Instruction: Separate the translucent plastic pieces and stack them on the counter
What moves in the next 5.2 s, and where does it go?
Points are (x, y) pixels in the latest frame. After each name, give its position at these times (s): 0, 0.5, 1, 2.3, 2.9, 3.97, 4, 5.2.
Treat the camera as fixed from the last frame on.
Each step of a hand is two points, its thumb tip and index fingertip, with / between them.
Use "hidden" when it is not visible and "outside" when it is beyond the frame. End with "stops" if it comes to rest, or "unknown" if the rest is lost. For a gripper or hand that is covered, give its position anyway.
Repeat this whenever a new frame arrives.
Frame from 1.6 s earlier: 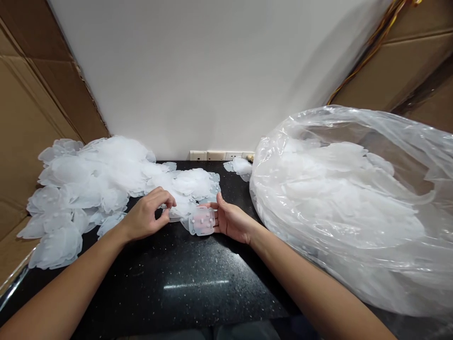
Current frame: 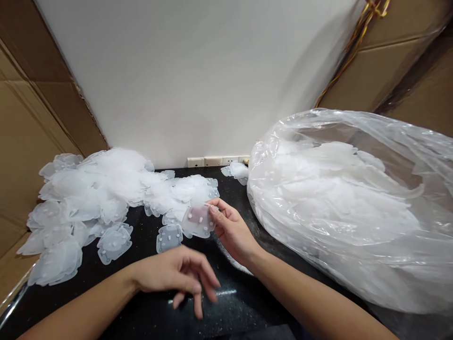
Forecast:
stack of translucent plastic pieces: (197, 221) (197, 221) (207, 208) (211, 217) (212, 206) (191, 231) (187, 227) (203, 224)
translucent plastic piece: (169, 238) (169, 238) (169, 238) (187, 233) (187, 240) (185, 235) (184, 232) hidden
left hand: (208, 290)/(212, 291) (202, 233)/(199, 231) (175, 211)/(177, 216) (186, 217)/(182, 222) (181, 207)/(184, 222) (189, 222)/(194, 220) (184, 219)/(188, 216) (183, 221)/(182, 219)
right hand: (210, 206)/(207, 211) (207, 214)/(201, 207) (207, 208)/(200, 206) (212, 202)/(211, 209) (219, 206)/(211, 199) (199, 220)/(199, 210) (200, 219)/(200, 211) (211, 198)/(208, 211)

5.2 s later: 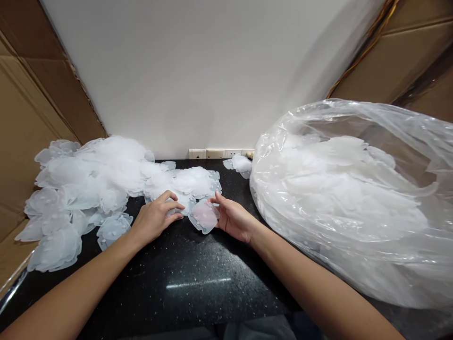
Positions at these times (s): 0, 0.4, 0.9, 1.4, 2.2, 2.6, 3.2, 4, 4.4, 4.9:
stack of translucent plastic pieces: (204, 215) (204, 217) (224, 221) (224, 221) (227, 217) (229, 218) (223, 229) (231, 228) (231, 228) (229, 223)
translucent plastic piece: hidden hidden (164, 236) (163, 238) hidden hidden (160, 230) (158, 226) (164, 223) (167, 218)
left hand: (182, 212)/(182, 211) (181, 208)/(181, 211) (187, 206)/(185, 214) (189, 211)/(186, 220) (176, 210)/(176, 209) (174, 213)/(174, 209) (183, 203)/(179, 209) (177, 213)/(177, 213) (173, 230)/(177, 219) (178, 218)/(176, 221)
right hand: (213, 190)/(208, 203) (211, 191)/(208, 203) (206, 198)/(200, 205) (206, 199)/(199, 210) (217, 192)/(224, 203) (218, 189)/(227, 205) (198, 213)/(199, 202) (208, 215)/(199, 211) (209, 215)/(202, 210) (221, 207)/(227, 211)

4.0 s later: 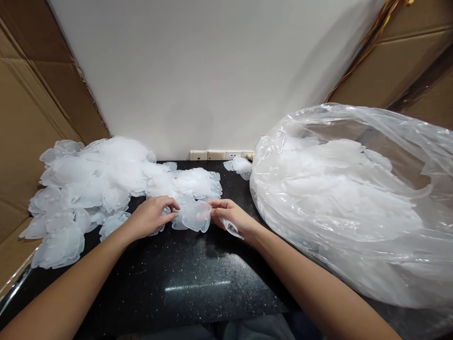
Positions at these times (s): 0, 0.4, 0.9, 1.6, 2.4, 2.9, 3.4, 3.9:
stack of translucent plastic pieces: (231, 228) (231, 227) (230, 222) (226, 232) (231, 227) (231, 229) (229, 232) (229, 217)
translucent plastic piece: (160, 225) (166, 222) (169, 217) (163, 233) hidden hidden (161, 226) (160, 232)
left hand: (179, 213)/(179, 213) (175, 230)/(179, 219) (179, 217)/(177, 220) (191, 208)/(181, 213) (174, 213)/(179, 208) (177, 208)/(181, 211) (182, 201)/(176, 205) (188, 211)/(181, 214)
right hand: (209, 215)/(200, 210) (210, 214)/(203, 210) (222, 207)/(228, 210) (211, 217)/(202, 202) (210, 198)/(213, 206) (211, 192)/(206, 210) (207, 202)/(205, 219) (215, 199)/(233, 202)

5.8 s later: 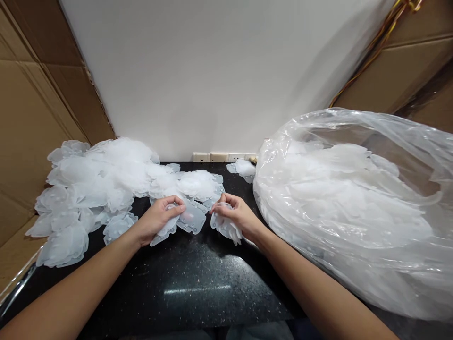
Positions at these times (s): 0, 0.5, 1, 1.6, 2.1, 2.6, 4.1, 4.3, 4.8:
stack of translucent plastic pieces: (226, 226) (222, 233) (223, 231) (228, 232) (229, 228) (223, 235) (227, 230) (225, 231) (219, 241)
left hand: (191, 206)/(183, 211) (192, 208)/(186, 213) (187, 207)/(183, 211) (178, 203)/(178, 205) (192, 207)/(186, 211) (192, 209)/(187, 213) (187, 203)/(182, 210) (191, 206)/(184, 212) (187, 207)/(182, 211)
right hand: (213, 210)/(224, 208) (211, 224)/(200, 202) (208, 218)/(206, 219) (210, 212)/(208, 214) (212, 206)/(230, 214) (209, 226)/(198, 206) (213, 211)/(208, 213) (210, 213)/(206, 202) (204, 223)/(198, 224)

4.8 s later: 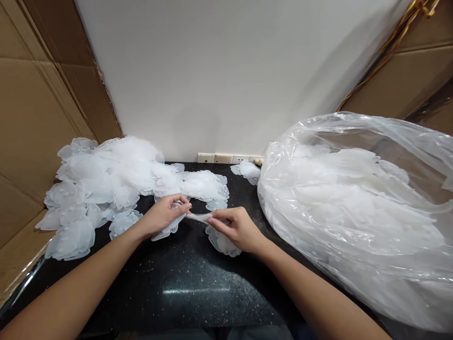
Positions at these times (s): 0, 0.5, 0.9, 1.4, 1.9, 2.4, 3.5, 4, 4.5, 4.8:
stack of translucent plastic pieces: (224, 240) (232, 235) (233, 234) (234, 227) (221, 230) (230, 235) (233, 235) (236, 213) (234, 219) (233, 222)
translucent plastic piece: (168, 228) (167, 228) (167, 228) (166, 227) (167, 227) (158, 220) (165, 229) (165, 225) (164, 226) (172, 222)
translucent plastic piece: hidden hidden hidden hidden hidden hidden (192, 219) (197, 222) (197, 222) (195, 207)
left hand: (192, 205)/(187, 209) (176, 202)/(177, 197) (175, 196)/(172, 200) (193, 202)/(185, 208) (194, 204)/(187, 210) (175, 208)/(177, 201) (190, 209)/(186, 214) (192, 207)/(187, 214) (193, 208)/(187, 214) (188, 204)/(184, 208)
right hand: (209, 222)/(203, 223) (215, 213)/(215, 223) (215, 212)/(211, 222) (219, 206)/(221, 210) (212, 223)/(200, 211) (214, 215)/(212, 221) (219, 218)/(217, 221) (232, 190)/(237, 199) (224, 196)/(232, 206) (223, 197)/(232, 207)

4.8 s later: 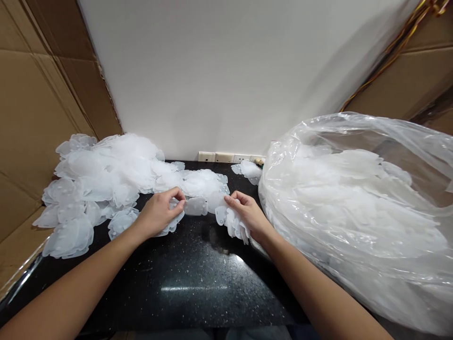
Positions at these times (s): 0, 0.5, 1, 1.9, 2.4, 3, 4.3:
stack of translucent plastic pieces: (234, 222) (239, 221) (208, 238) hidden hidden hidden hidden
translucent plastic piece: (171, 221) (167, 210) (191, 226) hidden hidden hidden hidden
translucent plastic piece: (195, 206) (198, 231) hidden hidden hidden hidden hidden
translucent plastic piece: hidden hidden hidden (211, 207) (211, 207) (211, 207) (224, 205)
left hand: (188, 203)/(184, 207) (177, 183)/(176, 194) (198, 221)/(201, 200) (184, 197)/(185, 197) (181, 215)/(189, 217) (192, 206)/(191, 211) (199, 205)/(195, 213)
right hand: (223, 196)/(233, 206) (227, 192)/(229, 202) (191, 225)/(198, 212) (336, 141)/(341, 137) (321, 143)/(328, 153) (210, 206)/(217, 202) (224, 206)/(231, 200)

